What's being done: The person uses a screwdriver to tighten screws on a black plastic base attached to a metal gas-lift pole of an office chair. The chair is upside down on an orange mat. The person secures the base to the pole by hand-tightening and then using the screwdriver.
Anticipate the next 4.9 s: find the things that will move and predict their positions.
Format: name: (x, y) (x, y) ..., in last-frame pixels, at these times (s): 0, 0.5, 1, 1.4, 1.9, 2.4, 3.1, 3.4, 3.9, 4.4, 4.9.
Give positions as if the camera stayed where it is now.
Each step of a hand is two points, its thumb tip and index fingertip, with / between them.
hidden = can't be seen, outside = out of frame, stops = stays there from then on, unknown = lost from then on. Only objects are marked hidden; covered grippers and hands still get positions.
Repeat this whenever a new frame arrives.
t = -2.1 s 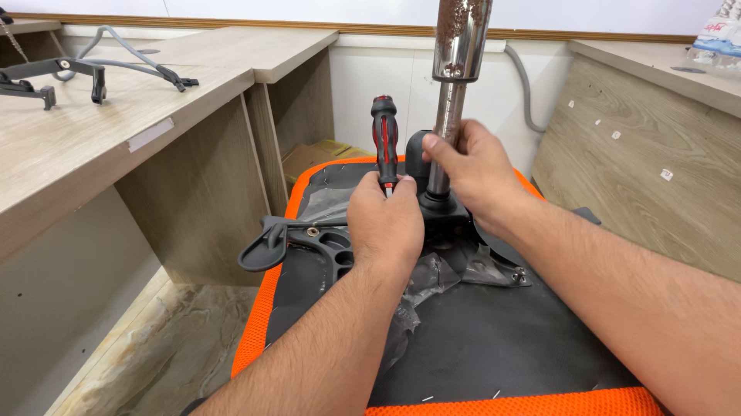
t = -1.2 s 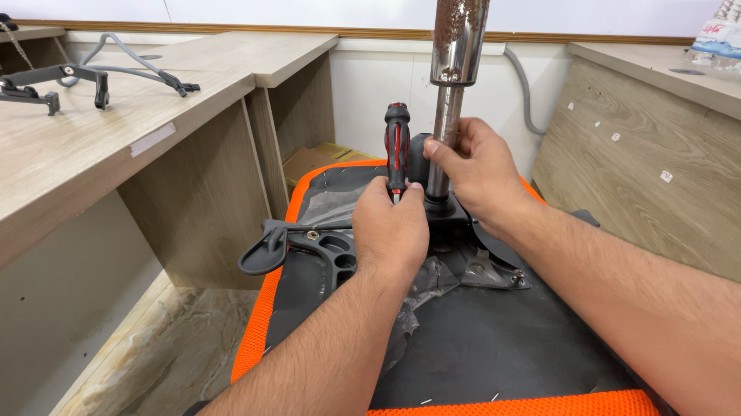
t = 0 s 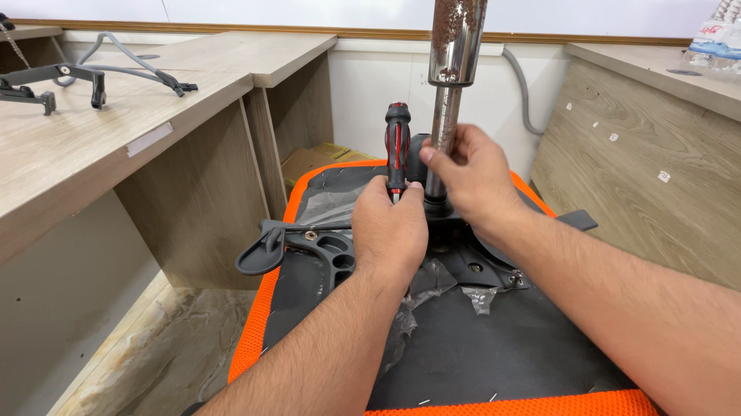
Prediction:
red and black screwdriver: (397, 150) (399, 150) (425, 152) (492, 178) (583, 166) (566, 167) (619, 162) (616, 165) (600, 158) (591, 158) (555, 150)
left hand: (416, 183)/(414, 202) (417, 184)/(414, 202) (431, 192)/(427, 203) (482, 225)/(471, 212) (509, 289)/(496, 282) (494, 274)/(483, 262) (520, 279)/(504, 271) (521, 280)/(515, 273) (529, 281)/(510, 271) (532, 281)/(502, 270) (529, 286)/(499, 274)
right hand: (424, 149)/(432, 136) (423, 157)/(430, 144) (459, 149)/(466, 138) (504, 143)/(487, 159) (616, 116)/(587, 140) (562, 129)/(561, 141) (660, 119)/(638, 136) (652, 117)/(638, 136) (620, 118)/(604, 135) (598, 124)/(595, 131) (531, 141)/(554, 127)

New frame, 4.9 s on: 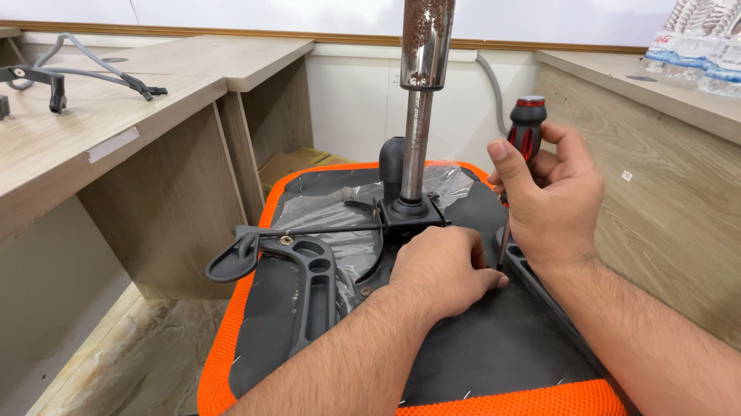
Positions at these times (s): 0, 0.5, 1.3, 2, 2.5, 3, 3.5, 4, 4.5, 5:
red and black screwdriver: (521, 156) (528, 157) (560, 168) (575, 157) (557, 164) (508, 181) (474, 214) (495, 220) (513, 215) (511, 202)
left hand: (501, 288)/(473, 277) (501, 289)/(475, 277) (506, 282)/(475, 264) (497, 284)/(487, 275) (508, 289)/(479, 273) (505, 274)/(483, 259) (399, 194)/(388, 190) (392, 194)/(383, 193) (397, 194)/(387, 192) (404, 197)/(398, 197)
right hand: (499, 148)/(521, 135) (535, 133)/(533, 141) (585, 128)/(566, 150) (563, 148)/(573, 139) (536, 153)/(554, 147) (490, 185)/(507, 165) (472, 224)/(479, 200) (494, 214)/(488, 219) (514, 204)/(510, 208) (507, 194)/(494, 203)

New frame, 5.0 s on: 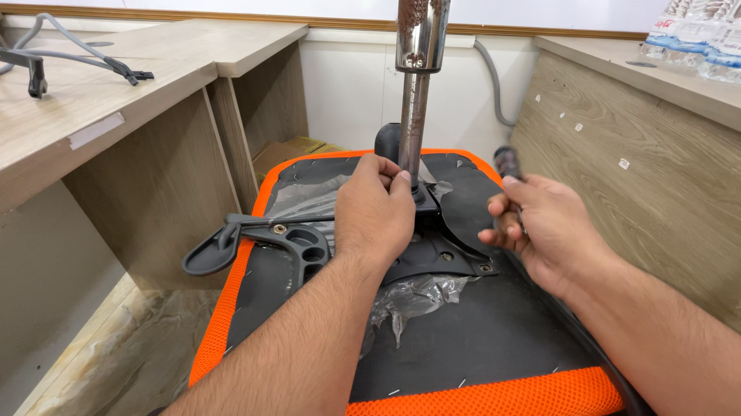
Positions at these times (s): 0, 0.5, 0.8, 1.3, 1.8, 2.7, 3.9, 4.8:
red and black screwdriver: (512, 185) (544, 127) (545, 133) (552, 137) (551, 134) (525, 141) (446, 146) (575, 105)
chair adjustment lever with gray paddle: (213, 250) (213, 250) (210, 246) (210, 222) (210, 221) (212, 220) (213, 244) (213, 244)
left hand: (402, 179)/(396, 180) (358, 177)/(362, 197) (353, 222)/(357, 216) (340, 224)/(337, 219) (338, 222)/(339, 221) (357, 225)/(348, 217) (401, 133)/(417, 177) (484, 247)/(466, 254)
right hand: (508, 176)/(495, 186) (534, 139)/(511, 144) (538, 137)/(515, 147) (548, 142)/(525, 152) (546, 141)/(522, 152) (524, 149)/(500, 160) (444, 148)/(437, 167) (638, 52)/(577, 93)

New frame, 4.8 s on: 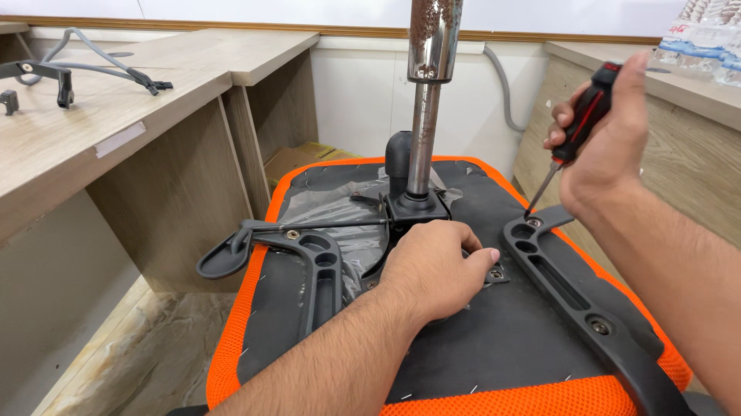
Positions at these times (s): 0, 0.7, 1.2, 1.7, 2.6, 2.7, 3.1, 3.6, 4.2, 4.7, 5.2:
red and black screwdriver: (584, 118) (583, 131) (576, 131) (553, 128) (560, 128) (560, 129) (566, 129) (560, 130) (558, 131) (557, 133) (571, 134)
left hand: (493, 257)/(475, 264) (495, 262)/(473, 269) (489, 259)/(469, 265) (484, 256)/(466, 260) (479, 250)/(464, 255) (479, 250)/(464, 257) (475, 252)/(464, 257) (469, 249)/(458, 255) (460, 246)/(449, 251) (438, 228)/(428, 227) (435, 228)/(414, 221)
right hand: (646, 67)/(586, 106) (635, 58)/(587, 111) (617, 62)/(573, 119) (571, 63)/(543, 103) (585, 64)/(559, 104) (587, 64)/(556, 106) (582, 65)/(561, 109) (574, 73)/(558, 108) (594, 64)/(560, 108) (576, 69)/(555, 109) (616, 66)/(572, 107)

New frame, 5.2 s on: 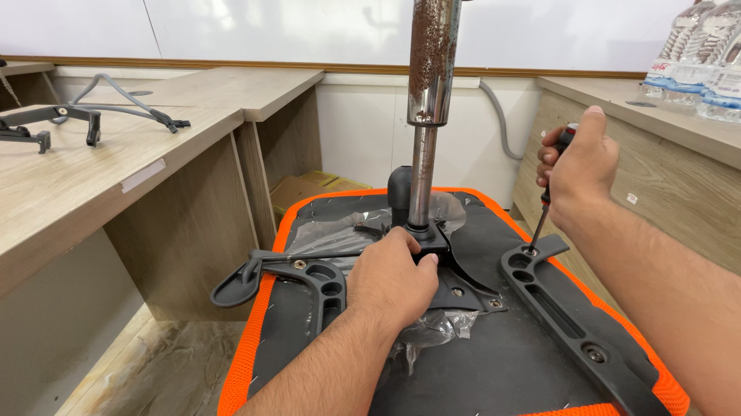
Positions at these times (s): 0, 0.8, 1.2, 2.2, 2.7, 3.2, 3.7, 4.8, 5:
red and black screwdriver: (558, 168) (562, 167) (556, 163) (564, 168) (565, 166) (565, 166) (563, 170) (572, 161) (562, 156)
left hand: (432, 259)/(411, 251) (434, 266)/(415, 257) (432, 267)/(415, 258) (407, 238)/(406, 239) (407, 252)/(403, 243) (420, 255)/(418, 247) (431, 262)/(425, 252) (425, 280)/(429, 257) (426, 279)/(428, 258)
right hand: (594, 107)/(557, 143) (570, 113)/(557, 147) (589, 103)/(554, 135) (593, 105)/(568, 139) (597, 107)/(565, 138) (596, 103)/(560, 138) (602, 114)/(563, 145) (610, 119)/(586, 141) (594, 127)/(566, 144)

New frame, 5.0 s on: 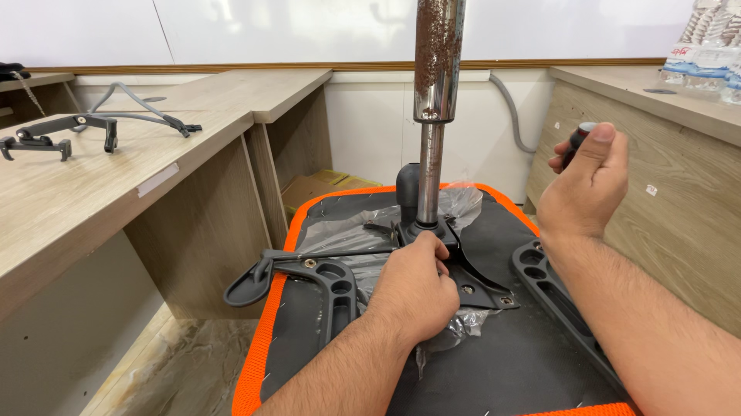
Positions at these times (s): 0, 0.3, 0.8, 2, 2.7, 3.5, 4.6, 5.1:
red and black screwdriver: (574, 153) (588, 157) (603, 161) (578, 155) (581, 154) (584, 154) (580, 155) (576, 155)
right hand: (607, 123)/(579, 140) (595, 123)/(588, 142) (601, 130)/(603, 145) (572, 162)/(569, 163) (572, 163)/(572, 170) (573, 161)/(576, 170) (575, 163)/(565, 166) (574, 161)/(562, 168)

